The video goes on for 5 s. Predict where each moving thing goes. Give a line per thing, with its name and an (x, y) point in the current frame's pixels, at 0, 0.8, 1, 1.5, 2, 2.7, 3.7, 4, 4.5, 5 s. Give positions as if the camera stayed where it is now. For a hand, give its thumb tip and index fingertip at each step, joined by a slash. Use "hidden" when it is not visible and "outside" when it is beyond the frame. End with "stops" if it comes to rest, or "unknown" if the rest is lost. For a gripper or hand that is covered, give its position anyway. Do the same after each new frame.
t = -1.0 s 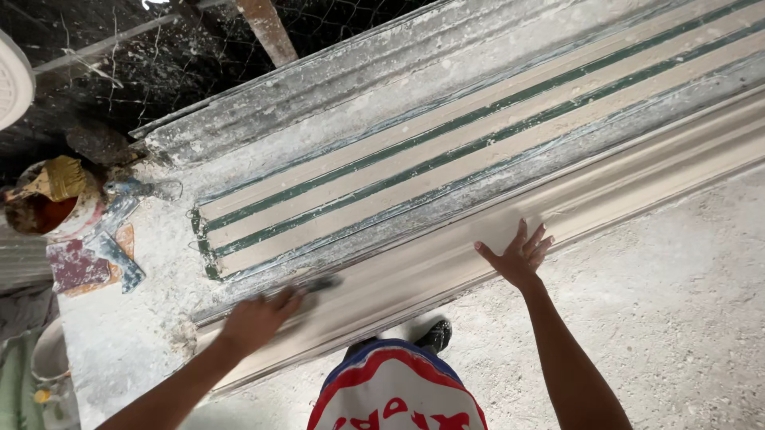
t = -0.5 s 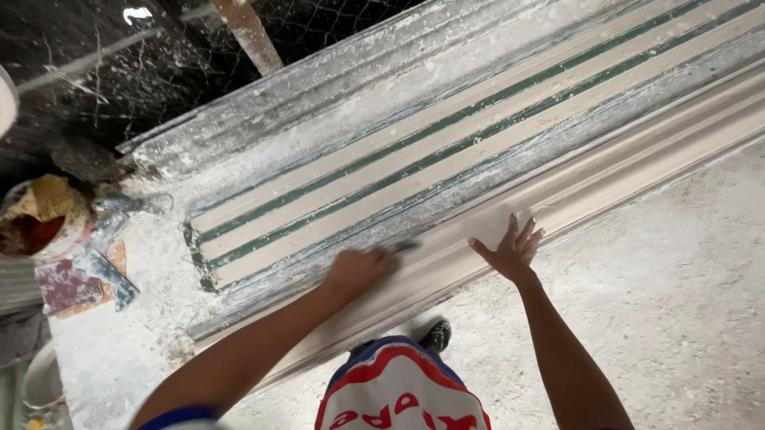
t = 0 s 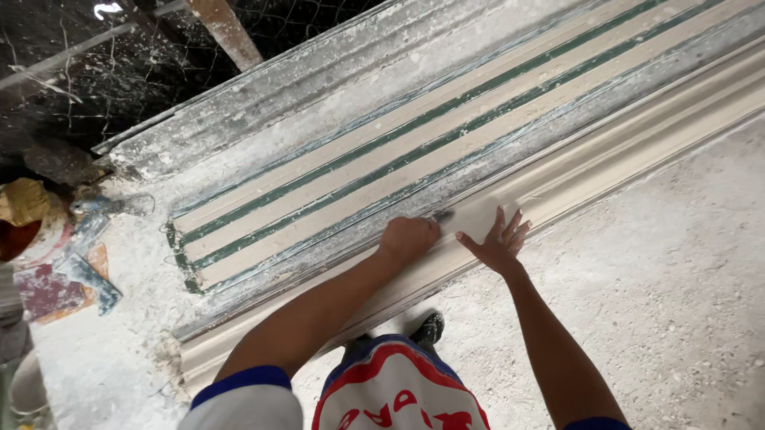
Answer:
small metal scraper: (438, 217) (346, 253) (313, 260) (445, 200) (442, 188) (535, 156) (451, 205) (451, 197) (448, 187) (454, 187)
left hand: (412, 237)/(419, 227) (332, 275)/(333, 256) (308, 276)/(307, 257) (432, 208)/(436, 195) (431, 208)/(431, 203) (525, 170)/(519, 164) (430, 218)/(439, 198) (437, 211)/(441, 198) (433, 205)/(446, 188) (441, 195)/(443, 183)
right hand: (461, 235)/(505, 204) (465, 232)/(509, 203) (465, 230)/(509, 202) (487, 231)/(522, 200) (542, 179)/(579, 164) (607, 163)/(623, 147) (617, 161)/(624, 152) (615, 164)/(621, 154) (616, 159)/(622, 144) (615, 162)/(623, 147)

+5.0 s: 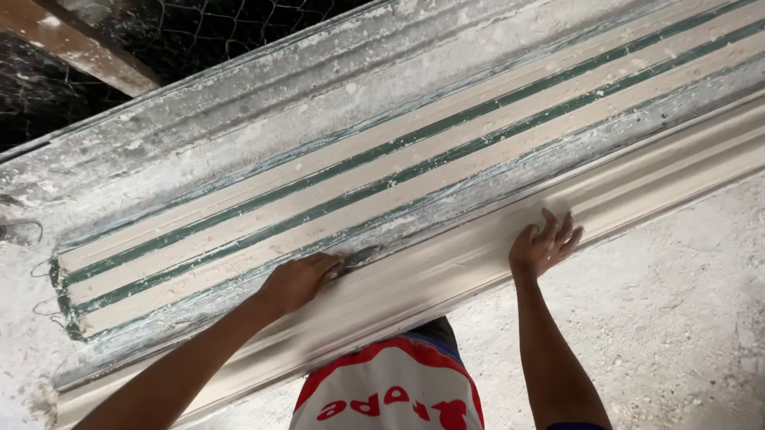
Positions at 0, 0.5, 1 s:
small metal scraper: (355, 259) (375, 256) (383, 253)
left hand: (338, 270)/(344, 253) (353, 266)/(360, 257) (359, 273)/(369, 264)

